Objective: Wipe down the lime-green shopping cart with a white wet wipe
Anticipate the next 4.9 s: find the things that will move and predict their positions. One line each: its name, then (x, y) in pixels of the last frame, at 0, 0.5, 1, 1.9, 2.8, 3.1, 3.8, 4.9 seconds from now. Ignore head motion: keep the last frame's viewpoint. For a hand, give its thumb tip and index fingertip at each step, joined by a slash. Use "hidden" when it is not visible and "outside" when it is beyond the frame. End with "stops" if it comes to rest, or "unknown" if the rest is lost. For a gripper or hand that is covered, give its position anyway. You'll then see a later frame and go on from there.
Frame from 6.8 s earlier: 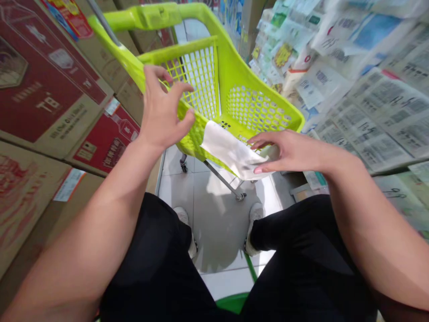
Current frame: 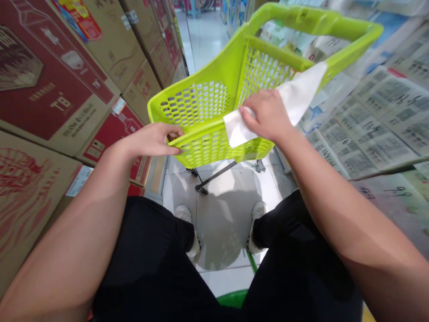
lime-green shopping cart: (245, 98) (253, 98) (257, 96) (258, 98) (260, 97) stops
white wet wipe: (278, 107) (250, 128) (297, 109) (259, 127) (286, 116) (261, 127) (277, 120) (252, 130)
left hand: (177, 150)/(180, 143) (198, 151)/(198, 141) (205, 149)/(199, 146) (204, 152)/(203, 149) (207, 151)/(197, 151) unknown
right hand: (240, 108)/(241, 113) (206, 146)/(207, 132) (243, 117)/(246, 119) (226, 129)/(230, 129) (234, 131)/(236, 123) (231, 133)/(229, 127) (237, 121)/(237, 120) (279, 91)/(274, 98)

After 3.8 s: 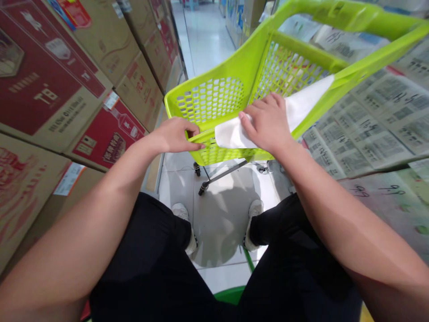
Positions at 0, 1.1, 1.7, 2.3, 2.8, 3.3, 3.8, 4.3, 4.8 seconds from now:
white wet wipe: (275, 116) (249, 127) (243, 127) (248, 124) (228, 137) (252, 124) (266, 118) (257, 119) (309, 93)
left hand: (201, 146)/(190, 144) (198, 146)/(196, 140) (194, 145)/(193, 138) (193, 145)/(194, 136) (202, 143)/(206, 136) (201, 145)/(203, 138) (197, 144)/(197, 135) (205, 137)/(203, 125) (196, 131)/(188, 129)
right hand: (234, 117)/(233, 116) (277, 86)/(272, 93) (231, 114)/(230, 112) (231, 122)/(238, 118) (214, 135)/(214, 131) (233, 129)/(238, 120) (250, 116)/(254, 115) (232, 120)/(239, 114) (273, 88)/(273, 94)

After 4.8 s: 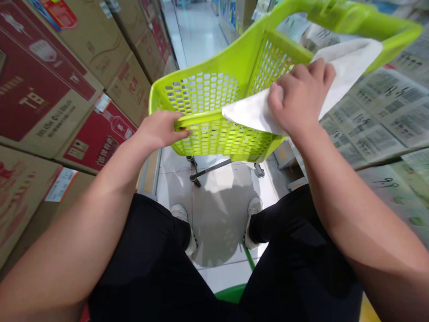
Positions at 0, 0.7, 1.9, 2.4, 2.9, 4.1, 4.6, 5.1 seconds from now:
lime-green shopping cart: (245, 89) (244, 88) (243, 92) (245, 91) (248, 89) hidden (230, 89) (231, 87)
white wet wipe: (302, 89) (259, 107) (227, 128) (237, 124) (238, 123) (302, 88) (312, 74) (292, 88)
left hand: (190, 131)/(182, 129) (189, 133)/(186, 128) (180, 139)/(184, 135) (201, 136)/(198, 130) (203, 131)/(201, 119) unknown
right hand: (265, 85)/(267, 91) (230, 120)/(229, 100) (223, 109)/(217, 114) (211, 117)/(217, 113) (209, 118)/(218, 120) (262, 84)/(262, 92) (286, 64)/(279, 71) (263, 82)/(262, 78)

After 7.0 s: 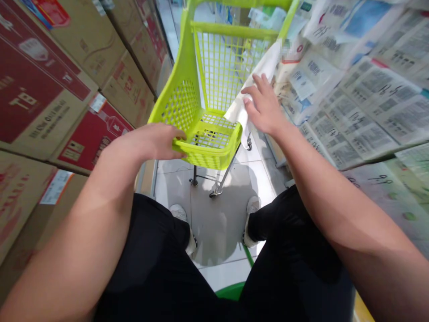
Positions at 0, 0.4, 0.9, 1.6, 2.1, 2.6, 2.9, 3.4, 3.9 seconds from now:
lime-green shopping cart: (218, 89) (212, 83) (207, 81) stops
white wet wipe: (253, 94) (244, 115) (236, 129) (210, 130) (201, 134) (207, 128) (205, 135) (200, 143) (206, 123)
left hand: (185, 156)/(186, 143) (194, 153)/(194, 141) (195, 152)/(191, 143) (190, 119)/(194, 92) (162, 110)/(162, 98) (172, 104)/(171, 95) (187, 115)/(186, 111) (181, 108)/(183, 103) (159, 87)/(167, 75)
right hand: (241, 103)/(236, 90) (235, 127)/(231, 116) (233, 146)/(232, 143) (224, 130)/(216, 109) (232, 121)/(243, 97) (241, 118)/(254, 129) (227, 110)/(237, 98) (209, 119)/(216, 120) (235, 85)/(239, 96)

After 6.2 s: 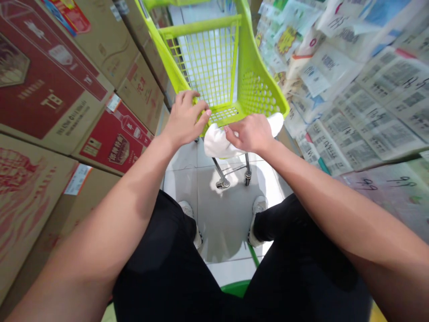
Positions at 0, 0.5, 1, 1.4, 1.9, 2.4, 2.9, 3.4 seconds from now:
lime-green shopping cart: (218, 76) (210, 84) (206, 85) (197, 92) (199, 93) (196, 90) stops
white wet wipe: (241, 137) (268, 128) (266, 127) (269, 126) (257, 122) (253, 121) (228, 121) (230, 121)
left hand: (211, 114)/(214, 108) (213, 125)/(220, 89) (197, 102)/(190, 85) (211, 108)/(201, 95) (233, 120)/(232, 85) (230, 102)/(227, 95) (189, 88)/(197, 73) (206, 102)/(196, 100)
right hand: (225, 127)/(236, 137) (255, 131)/(268, 135) (256, 124)/(268, 133) (248, 110)/(263, 123) (223, 88)/(223, 97) (271, 112)/(271, 114) (244, 97)/(236, 90) (215, 105)/(231, 114)

